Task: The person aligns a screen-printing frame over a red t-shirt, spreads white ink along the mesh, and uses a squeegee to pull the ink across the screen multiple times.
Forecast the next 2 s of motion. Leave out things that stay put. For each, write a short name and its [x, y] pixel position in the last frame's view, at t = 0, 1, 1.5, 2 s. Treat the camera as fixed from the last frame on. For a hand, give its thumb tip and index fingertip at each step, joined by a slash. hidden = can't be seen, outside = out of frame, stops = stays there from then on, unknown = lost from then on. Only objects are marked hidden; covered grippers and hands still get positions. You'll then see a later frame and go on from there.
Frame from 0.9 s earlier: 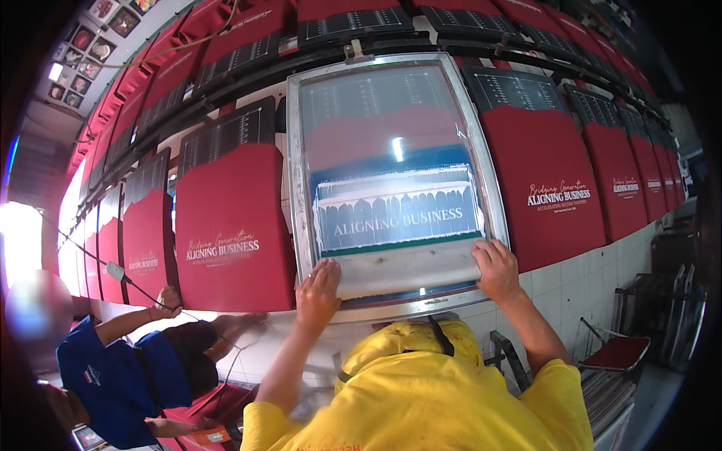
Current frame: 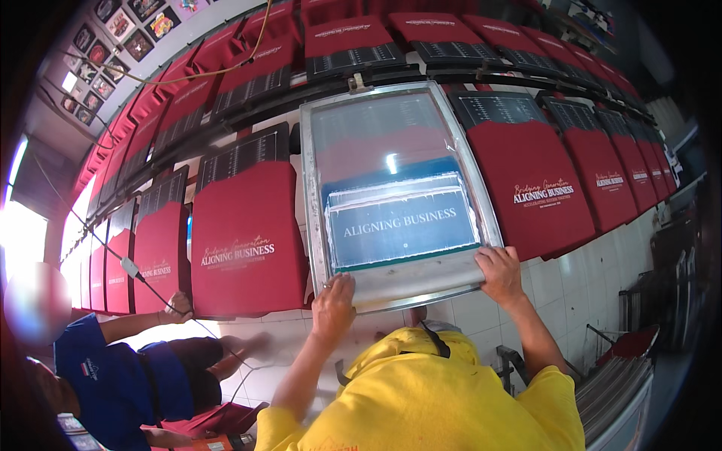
aluminum screen-printing frame with blue mesh: [394, 187] [393, 186] [392, 186] [374, 172]
wide metal squeegee with green blade: [415, 277] [412, 283] [414, 288] [403, 287]
left hand: [343, 296]/[351, 279] [315, 269]/[311, 266] [310, 268]/[312, 268] [292, 264]/[296, 265]
right hand: [483, 270]/[479, 255] [502, 233]/[500, 232] [505, 236]/[500, 242] [500, 227]/[496, 229]

